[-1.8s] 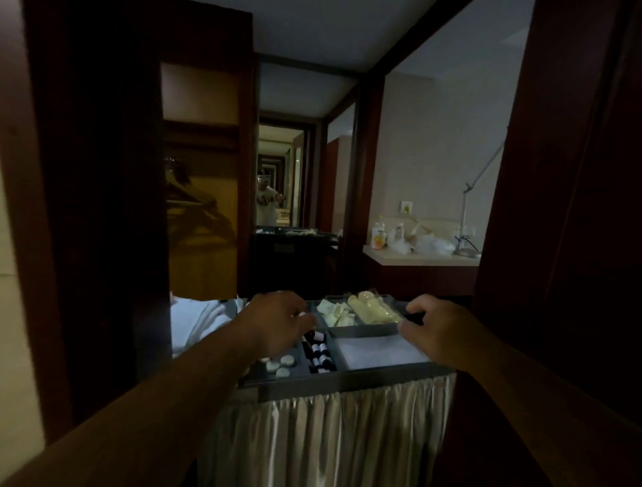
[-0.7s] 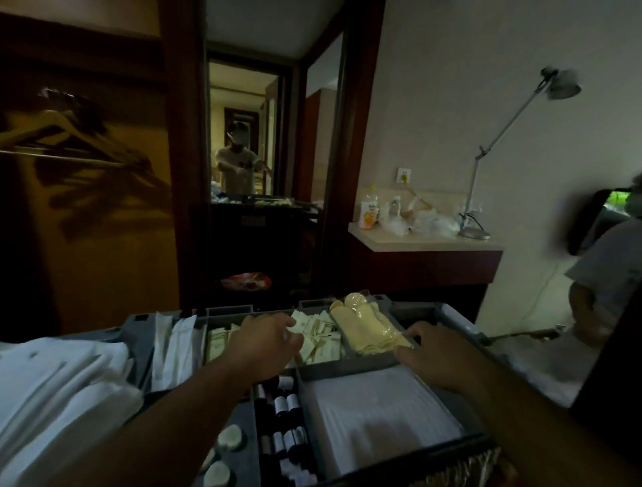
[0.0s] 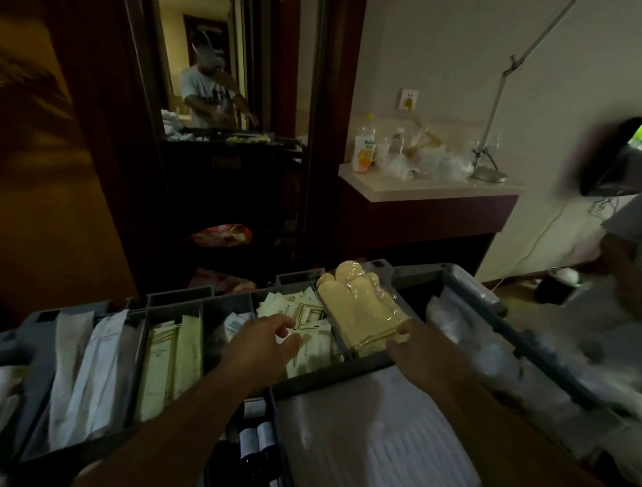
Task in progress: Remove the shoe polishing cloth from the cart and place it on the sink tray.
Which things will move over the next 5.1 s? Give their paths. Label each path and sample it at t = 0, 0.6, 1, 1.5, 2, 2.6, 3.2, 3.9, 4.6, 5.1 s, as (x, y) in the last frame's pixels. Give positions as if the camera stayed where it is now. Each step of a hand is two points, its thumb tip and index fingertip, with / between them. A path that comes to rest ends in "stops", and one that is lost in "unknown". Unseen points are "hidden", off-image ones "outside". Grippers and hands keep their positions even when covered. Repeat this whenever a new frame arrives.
yellow shoe polishing cloth in plastic wrap: (359, 311) (359, 311) (359, 311) (356, 311) (355, 306) (363, 301) (350, 312) (325, 317) (303, 326) (278, 342)
yellow shoe polishing cloth in plastic wrap: hidden hidden hidden hidden hidden hidden (388, 289) (388, 289) (379, 297) (367, 301)
left hand: (300, 331)/(296, 319) (307, 326)/(304, 317) (291, 325)/(286, 315) (298, 328)/(294, 318) (318, 328)/(313, 316) (345, 307)/(342, 323) (330, 329)/(329, 323) (311, 317)/(313, 322) (292, 330)/(287, 320) (259, 339)/(267, 336)
right hand: (390, 337)/(396, 331) (367, 316)/(388, 310) (360, 311)/(381, 310) (373, 305)/(379, 311) (382, 305)/(391, 305) (401, 297)/(399, 300) (407, 303)/(402, 312) (375, 315)/(389, 321) (384, 317)/(397, 299) (359, 307)/(363, 308)

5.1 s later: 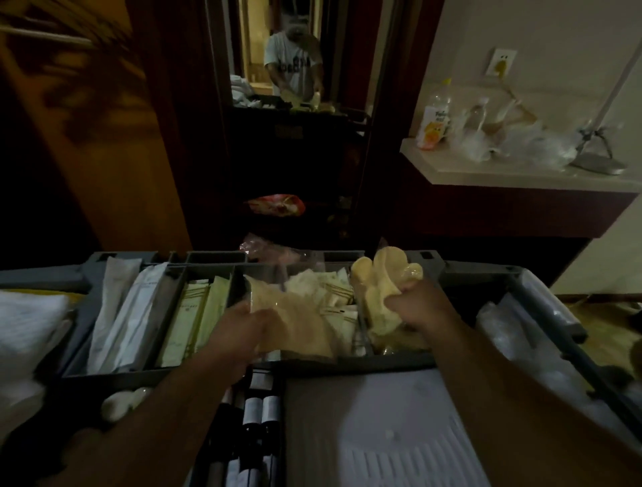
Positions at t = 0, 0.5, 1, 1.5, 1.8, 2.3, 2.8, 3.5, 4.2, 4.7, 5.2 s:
yellow shoe polishing cloth in plastic wrap: (291, 321) (90, 378) outside hidden hidden hidden hidden hidden hidden hidden hidden
yellow shoe polishing cloth in plastic wrap: (384, 298) (166, 348) hidden hidden hidden hidden hidden hidden hidden hidden hidden
left hand: (273, 314)/(281, 312) (53, 371)/(68, 362) outside unknown
right hand: (389, 300)/(394, 302) (242, 289)/(251, 280) outside unknown

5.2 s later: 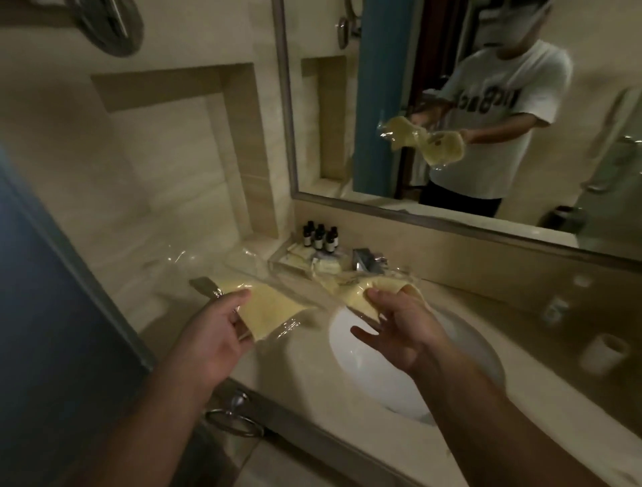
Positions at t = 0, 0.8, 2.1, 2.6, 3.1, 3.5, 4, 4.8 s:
yellow shoe polishing cloth in plastic wrap: (259, 306) (304, 248) (315, 259) (315, 259) hidden hidden hidden hidden
yellow shoe polishing cloth in plastic wrap: (373, 295) (368, 240) (360, 243) (323, 255) (313, 243) (311, 252) (312, 257) (309, 259)
left hand: (252, 294)/(258, 292) (302, 244)/(303, 244) (305, 262)/(309, 275) (305, 239)/(319, 249) (295, 241)/(300, 240) (288, 255)/(292, 257) (293, 257)/(293, 263) (304, 243)/(307, 251)
right hand: (363, 299)/(377, 291) (369, 244)/(377, 241) (360, 246)/(362, 237) (336, 249)/(330, 249) (345, 240)/(333, 256) (329, 265)/(327, 265) (335, 264)/(332, 264) (357, 254)/(359, 258)

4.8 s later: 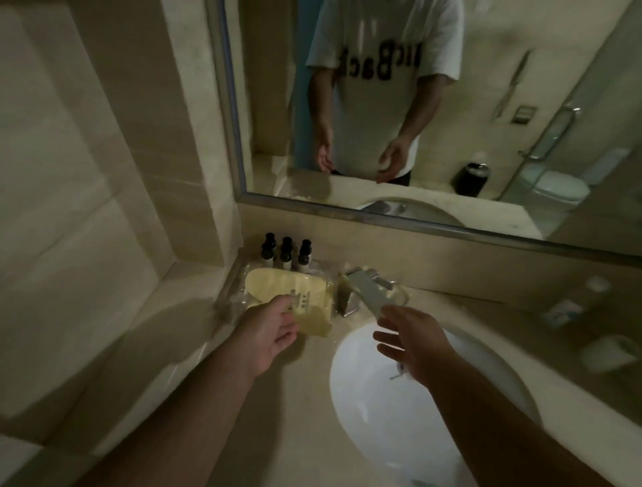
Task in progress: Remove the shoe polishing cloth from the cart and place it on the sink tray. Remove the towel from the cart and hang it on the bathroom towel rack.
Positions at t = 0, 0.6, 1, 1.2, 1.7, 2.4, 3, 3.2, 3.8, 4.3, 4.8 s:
left hand: (293, 299)/(296, 306) (629, 381)/(616, 387) unknown
right hand: (383, 309)/(381, 310) outside unknown

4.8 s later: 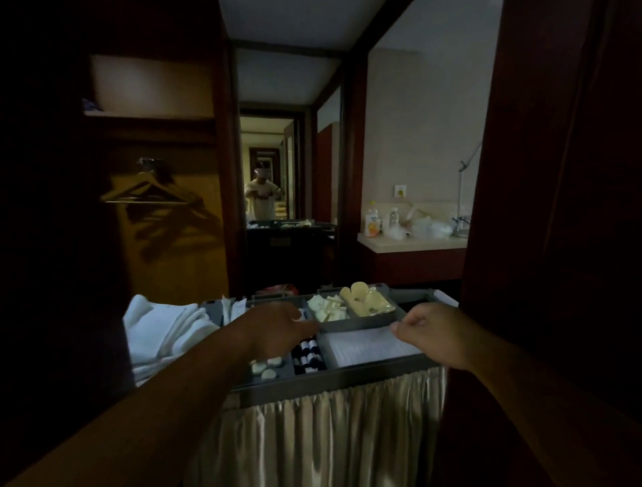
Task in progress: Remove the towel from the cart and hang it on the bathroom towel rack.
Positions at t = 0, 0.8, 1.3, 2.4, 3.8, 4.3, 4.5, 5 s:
folded white hand towel: (155, 324) (155, 324) (155, 324) (164, 306) (199, 278) (227, 269) (228, 281) outside
left hand: (319, 318)/(301, 340) (266, 269)/(252, 265) (177, 273)/(159, 278) (129, 327)/(114, 347) (184, 276)/(176, 274) (208, 267)/(190, 275) (202, 281)/(190, 286) outside
right hand: (388, 323)/(400, 338) (303, 262)/(313, 270) (215, 271)/(223, 273) (172, 297)/(178, 300) (194, 283)/(183, 288) unknown

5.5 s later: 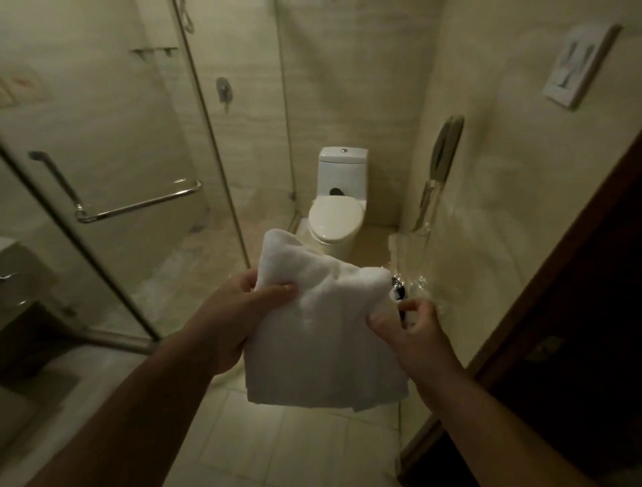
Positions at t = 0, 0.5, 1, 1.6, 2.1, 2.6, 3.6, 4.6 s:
folded white hand towel: (323, 326) (250, 273) (222, 251) (214, 191) (242, 165) (257, 128) (293, 88) (314, 34)
left hand: (295, 288)/(298, 277) (231, 244)/(229, 232) (183, 228)/(185, 229) (182, 183)/(174, 175) (217, 165)/(221, 154) (234, 122)/(237, 113) (279, 85)/(281, 74) (302, 32)/(302, 20)
right hand: (363, 314)/(390, 306) (290, 264)/(293, 271) (261, 227)/(256, 239) (242, 170)/(232, 169) (263, 154)/(261, 143) (277, 121)/(276, 112) (307, 81)/(311, 74) (329, 33)/(328, 21)

